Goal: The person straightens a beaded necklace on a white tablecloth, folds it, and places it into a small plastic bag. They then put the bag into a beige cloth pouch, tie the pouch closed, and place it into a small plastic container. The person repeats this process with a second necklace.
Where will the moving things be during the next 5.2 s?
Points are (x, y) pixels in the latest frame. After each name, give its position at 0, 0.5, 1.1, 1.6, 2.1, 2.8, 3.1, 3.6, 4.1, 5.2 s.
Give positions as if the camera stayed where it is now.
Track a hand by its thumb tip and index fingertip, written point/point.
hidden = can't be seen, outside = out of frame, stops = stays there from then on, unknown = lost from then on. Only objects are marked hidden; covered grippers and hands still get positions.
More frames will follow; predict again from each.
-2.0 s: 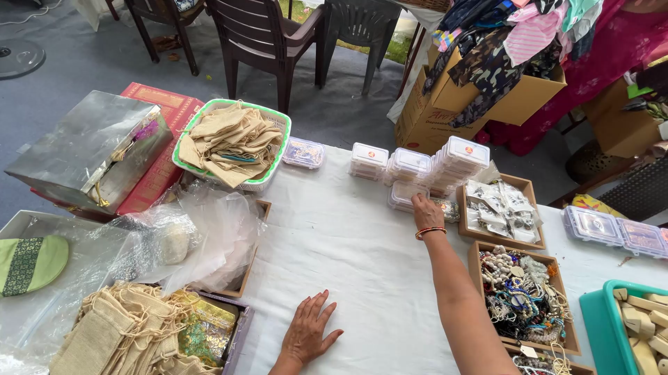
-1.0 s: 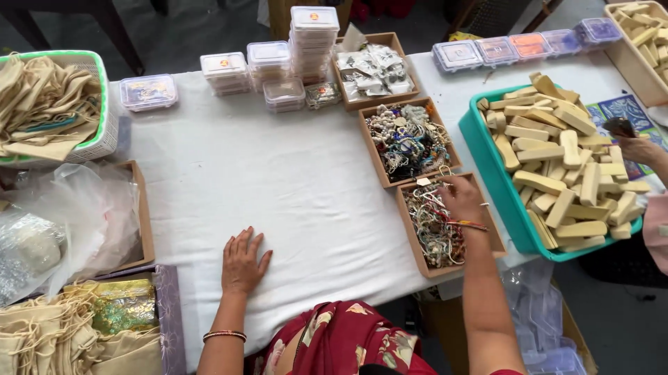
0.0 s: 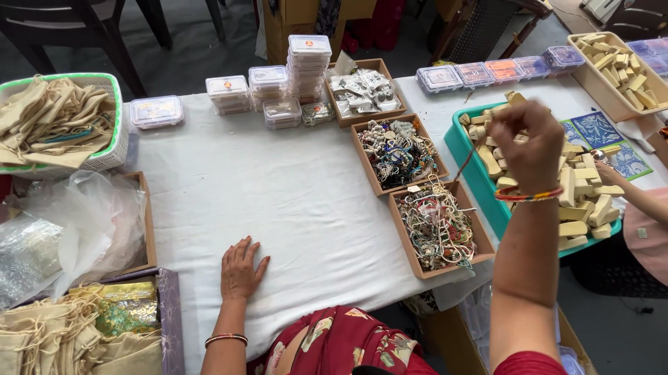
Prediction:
brown beaded necklace: (467, 161) (269, 218) (259, 225) (285, 210) (277, 208) (272, 208) (272, 206) (271, 207) (266, 205) (273, 209)
left hand: (267, 257)/(256, 243) (235, 249)/(214, 236) (238, 276)/(226, 268) (213, 234)/(214, 229) (227, 232)/(213, 216) (230, 230)/(206, 213) (226, 227)/(201, 212) stops
right hand: (493, 121)/(500, 124) (332, 199)/(309, 123) (305, 213)/(291, 207) (356, 190)/(350, 189) (239, 240)/(235, 211) (329, 188)/(335, 170) (240, 227)/(236, 204) (323, 186)/(336, 169) (271, 213)/(276, 187) (272, 223)/(279, 196)

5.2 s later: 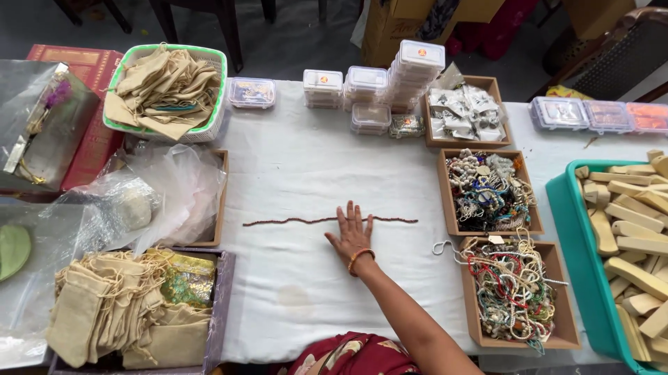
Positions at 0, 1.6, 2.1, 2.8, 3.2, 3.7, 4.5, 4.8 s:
right hand: (327, 234)/(339, 207) (315, 246)/(321, 223) (303, 243)/(311, 222) (349, 234)/(361, 213) (367, 230)/(383, 208) (293, 235)/(301, 206) (411, 209)/(412, 210) (377, 215)/(377, 197)

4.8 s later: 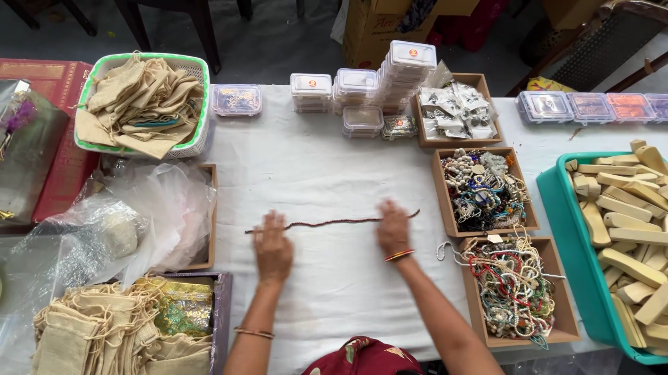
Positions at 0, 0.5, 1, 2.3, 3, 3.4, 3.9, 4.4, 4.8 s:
brown beaded necklace: (333, 222) (320, 226) (329, 226) (335, 223) stops
left hand: (284, 233)/(281, 213) (279, 225)/(261, 206) (278, 222)/(259, 204) (331, 225)/(316, 202) (357, 231)/(344, 204) (265, 225)/(252, 205) (285, 233)/(262, 213) (294, 237)/(276, 212) (290, 236)/(275, 212)
right hand: (380, 223)/(379, 205) (378, 216)/(390, 194) (407, 220)/(409, 216) (420, 216)/(421, 216) (421, 216)/(421, 216) (418, 216)/(419, 215) (304, 238)/(310, 210) (356, 219)/(372, 197) (336, 234)/(341, 207)

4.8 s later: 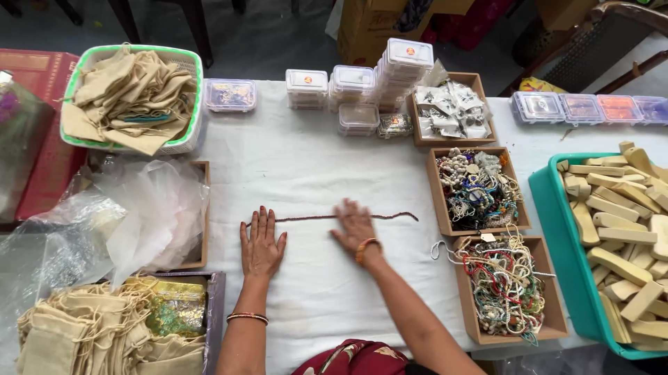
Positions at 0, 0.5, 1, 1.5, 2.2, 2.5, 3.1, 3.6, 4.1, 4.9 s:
brown beaded necklace: (330, 217) (336, 218) (331, 220) (332, 216) (332, 219) (335, 216) (335, 222) (339, 226) (333, 230) (336, 232)
left hand: (285, 234)/(271, 210) (285, 232)/(269, 210) (286, 234)/(271, 211) (283, 234)/(272, 211) (283, 234)/(268, 209) (279, 233)/(264, 211) (261, 228)/(257, 226) (281, 227)/(272, 214) (282, 242)/(267, 219) (285, 234)/(271, 222)
right hand: (332, 231)/(337, 205) (411, 211)/(413, 212) (332, 213)/(344, 190) (383, 207)/(397, 188) (352, 212)/(368, 189) (304, 239)/(307, 208) (406, 219)/(408, 217) (371, 225)/(379, 207) (379, 232)/(390, 209) (385, 226)/(398, 207)

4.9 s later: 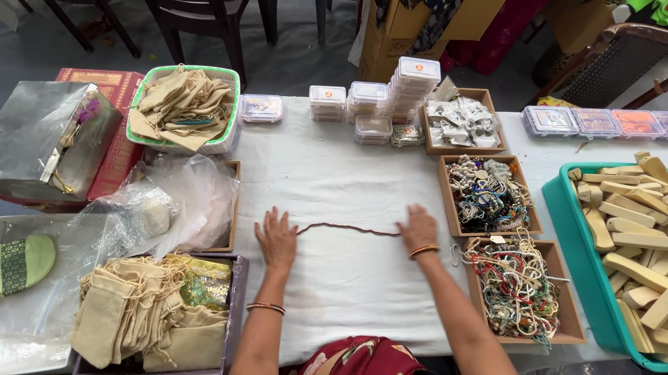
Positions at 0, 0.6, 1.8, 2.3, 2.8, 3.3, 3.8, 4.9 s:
left hand: (299, 226)/(287, 215) (288, 233)/(284, 228) (318, 237)/(317, 248) (305, 231)/(306, 228) stops
right hand: (394, 224)/(407, 206) (405, 229)/(408, 217) (375, 205)/(374, 213) (370, 216)/(370, 219) (319, 249)/(322, 219) (315, 251)/(322, 220) (321, 246)/(332, 217) (350, 233)/(370, 213)

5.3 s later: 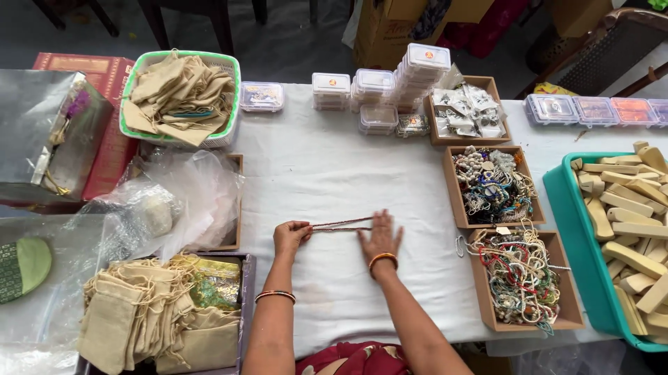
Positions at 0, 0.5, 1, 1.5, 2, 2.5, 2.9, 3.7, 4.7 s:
brown beaded necklace: (344, 225) (345, 225) (344, 226) (345, 225) (345, 227) (350, 228) (345, 228) (347, 228) (339, 243)
left hand: (310, 228)/(309, 225) (310, 228)/(309, 225) (312, 229)/(311, 227) (366, 236)/(357, 212) (336, 236)/(322, 212) (328, 240)/(321, 215) (331, 238)/(319, 214) (316, 227)/(306, 209) (347, 240)/(348, 241)
right hand: (356, 230)/(378, 212) (359, 230)/(378, 210) (357, 238)/(369, 215) (360, 240)/(369, 216) (359, 239)/(369, 215) (327, 241)/(338, 216) (337, 237)/(352, 212) (391, 227)/(413, 214) (352, 245)/(349, 240)

